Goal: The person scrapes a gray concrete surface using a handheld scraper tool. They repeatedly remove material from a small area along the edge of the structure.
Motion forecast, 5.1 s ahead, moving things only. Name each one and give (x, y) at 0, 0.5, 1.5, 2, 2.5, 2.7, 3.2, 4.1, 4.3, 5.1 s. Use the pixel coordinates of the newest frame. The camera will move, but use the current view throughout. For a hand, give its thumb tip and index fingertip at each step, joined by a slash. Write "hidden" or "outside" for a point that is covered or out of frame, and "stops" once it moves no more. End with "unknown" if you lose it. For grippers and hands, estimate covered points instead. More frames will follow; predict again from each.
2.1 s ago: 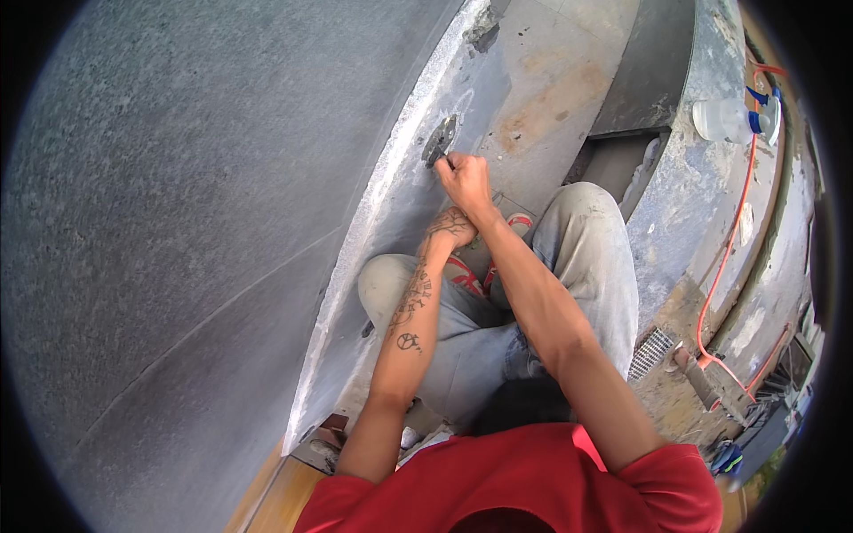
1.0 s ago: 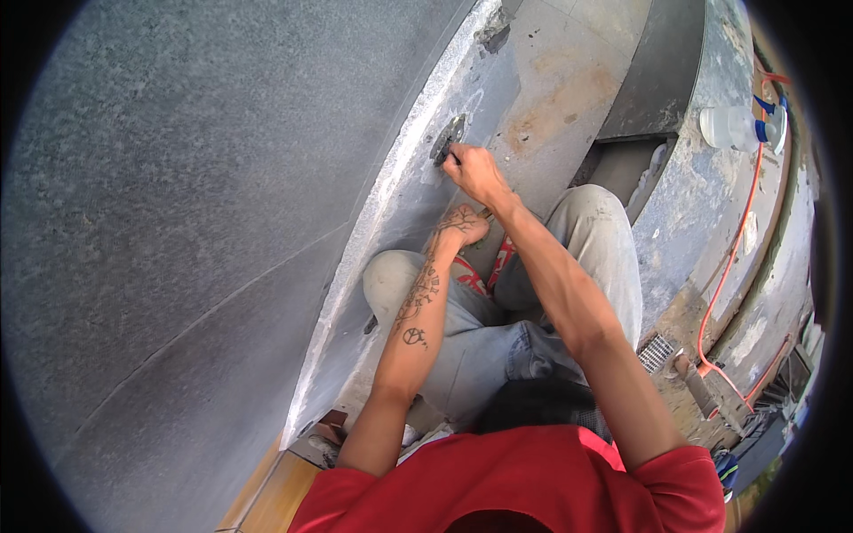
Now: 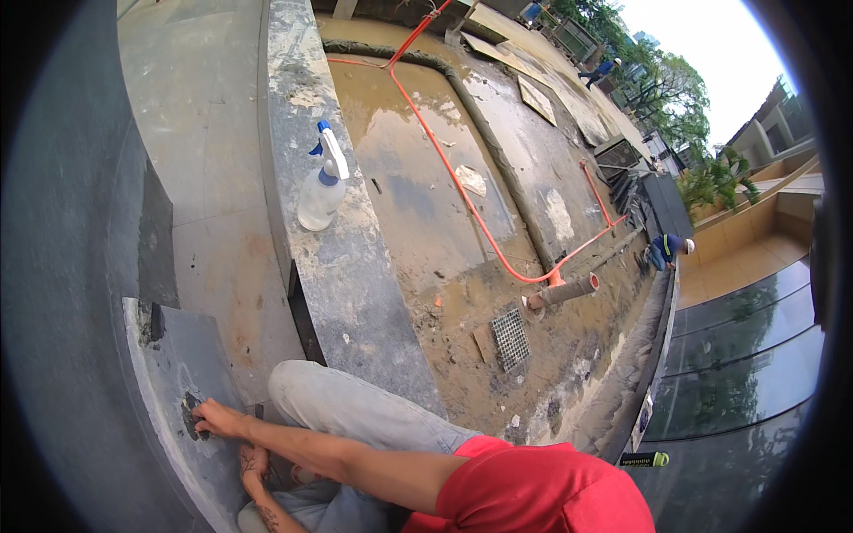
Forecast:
metal scraper with yellowish handle: (257, 414) (261, 414) hidden hidden hidden (266, 407) (242, 435) (210, 412) stops
left hand: (260, 442)/(261, 452) (263, 448)/(265, 458) (275, 423)/(270, 419) (276, 426)/(275, 431) (272, 429)/(273, 428) (272, 434)/(272, 433) (253, 440)/(259, 445) (247, 431)/(227, 430) (245, 436)/(235, 435) (247, 439)/(233, 443)
right hand: (199, 429)/(199, 420) (202, 430)/(203, 423) (217, 416)/(213, 408) (216, 410)/(215, 408) (218, 431)/(225, 425) (232, 444)/(240, 438) (219, 425)/(234, 410) (213, 422)/(219, 427) (214, 424)/(218, 423) (213, 420)/(221, 432)

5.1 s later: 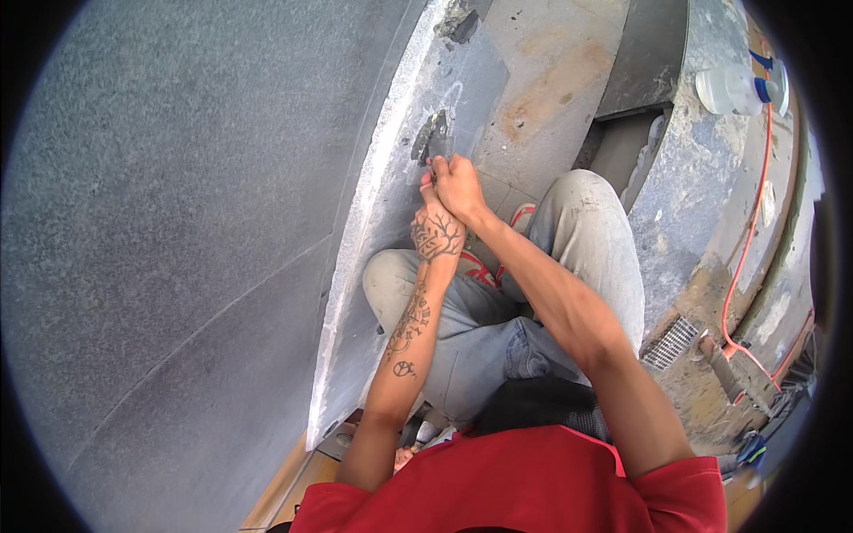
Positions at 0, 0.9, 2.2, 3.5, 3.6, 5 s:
metal scraper with yellowish handle: (439, 152) (432, 140) (432, 159) (438, 161) (438, 159) (442, 200)
left hand: (456, 198)/(435, 190) (438, 195)/(434, 201) (442, 176)/(445, 187) (436, 170)/(446, 193) (437, 169)/(446, 192) (445, 214)/(441, 234)
right hand: (436, 156)/(432, 172) (426, 164)/(430, 164) (428, 148)/(432, 162) (449, 128)/(456, 134) (450, 127)/(456, 132) (440, 122)/(450, 132)

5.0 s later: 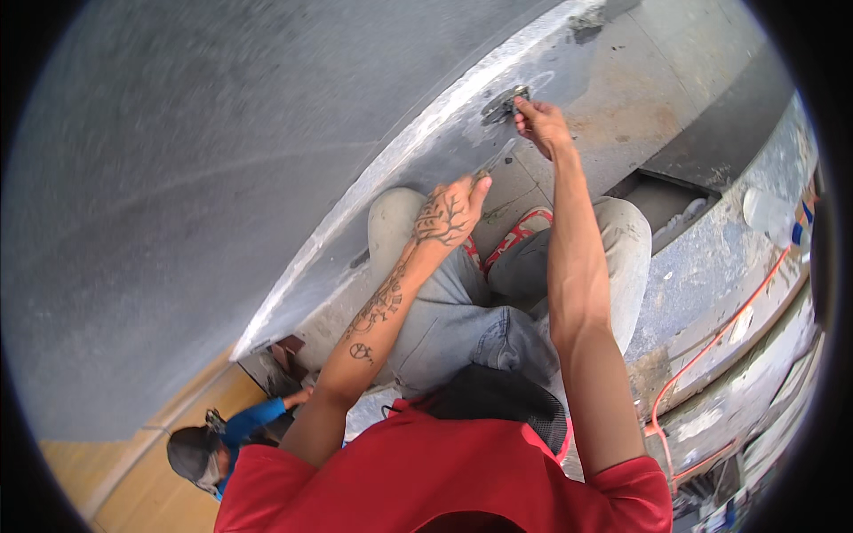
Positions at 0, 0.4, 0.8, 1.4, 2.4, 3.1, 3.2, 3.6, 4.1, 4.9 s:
metal scraper with yellowish handle: (490, 165) (472, 193) (475, 193) (453, 205) (464, 205) (466, 210) (464, 209) (467, 196) (478, 207) (474, 199)
dark gray lump of adhesive: (517, 101) (533, 88) (523, 116) (509, 98) (500, 116) (509, 143) (488, 193) (608, 125) (599, 124) (599, 124)
left hand: (490, 179)/(471, 196) (478, 199)/(464, 226) (482, 200)/(470, 220) (450, 213)/(432, 229) (459, 216)/(440, 230) (462, 217)/(441, 243) (460, 219)/(440, 248) (460, 200)/(441, 231) (469, 214)/(445, 243) (467, 205)/(450, 235)
right hand: (513, 97)/(517, 110) (525, 83)/(520, 97) (524, 114)/(517, 130) (502, 114)/(508, 104) (492, 122)/(509, 126) (499, 154)/(514, 160) (485, 190)/(503, 197) (594, 145)/(625, 128) (490, 127)/(502, 103) (480, 123)/(508, 114)

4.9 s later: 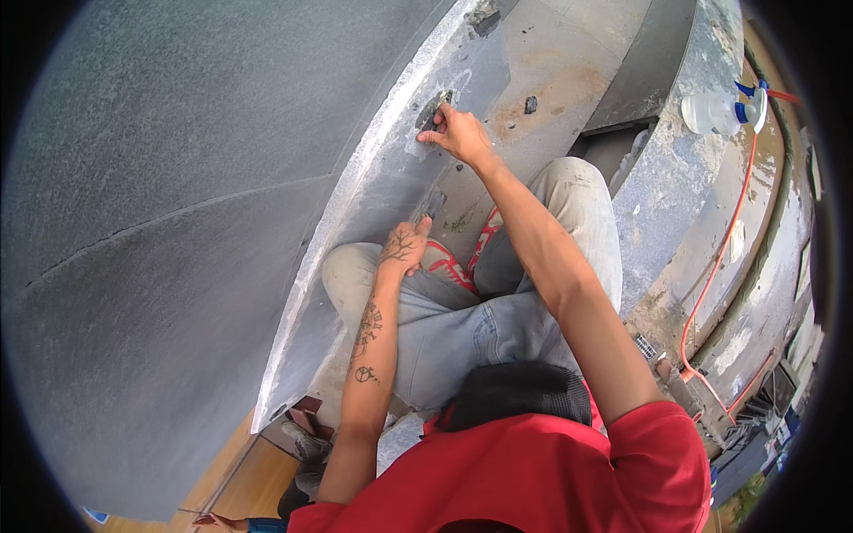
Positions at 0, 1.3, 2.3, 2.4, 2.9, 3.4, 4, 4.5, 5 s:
metal scraper with yellowish handle: (432, 209) (428, 153) (428, 126) (428, 126) (426, 142) (458, 127) (435, 145) (429, 141) (426, 122)
left hand: (427, 216)/(420, 249) (456, 190)/(423, 175) (427, 173)/(424, 161) (430, 170)/(426, 162) (427, 157)/(414, 160) (460, 135)/(460, 149) (457, 179)/(426, 159) (440, 173)/(433, 175) (416, 179)/(414, 174)
right hand: (416, 139)/(440, 123) (432, 149)/(432, 160) (421, 137)/(426, 147) (419, 134)/(426, 148) (436, 127)/(421, 145) (463, 110)/(448, 126) (440, 137)/(442, 150) (432, 141)/(435, 146) (413, 139)/(417, 142)

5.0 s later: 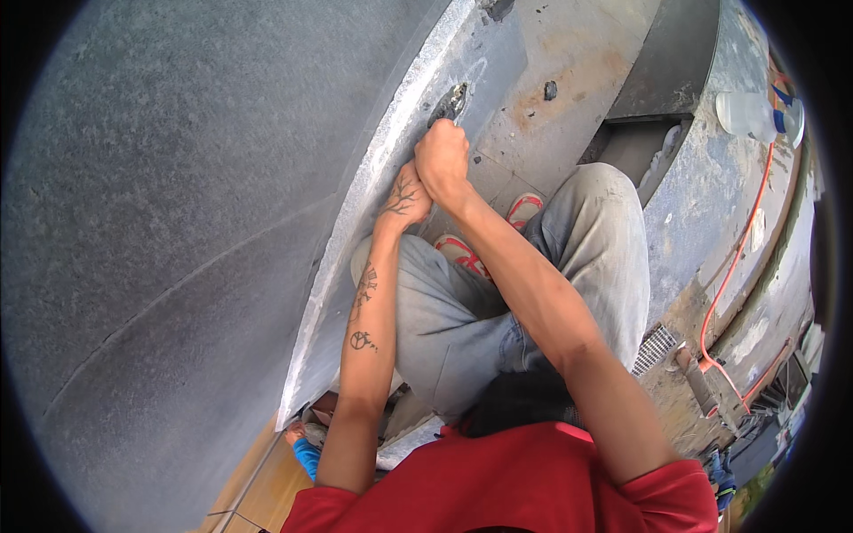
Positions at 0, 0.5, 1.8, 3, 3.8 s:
metal scraper with yellowish handle: (444, 117) (447, 117) (438, 139) (445, 128) (442, 130)
left hand: (435, 179)/(433, 173) (453, 169)/(435, 160) (443, 154)/(435, 165) (445, 142)/(443, 155) (447, 141)/(439, 158)
right hand: (430, 137)/(435, 139) (435, 139)/(443, 140) (455, 129)/(458, 121) (448, 135)/(456, 138) (449, 111)/(446, 135)

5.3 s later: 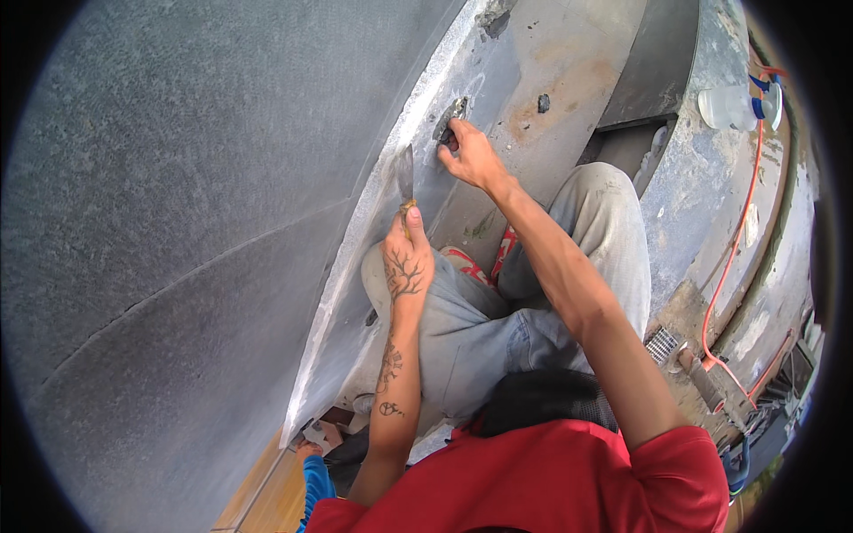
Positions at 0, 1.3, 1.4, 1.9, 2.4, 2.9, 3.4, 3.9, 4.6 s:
right hand: (442, 145)/(448, 132) (445, 127)/(446, 143) (447, 125)/(443, 142) (442, 139)/(453, 115) (431, 150)/(456, 130) (432, 147)/(455, 137) (437, 140)/(449, 127) (442, 135)/(449, 129) (441, 149)/(449, 134)

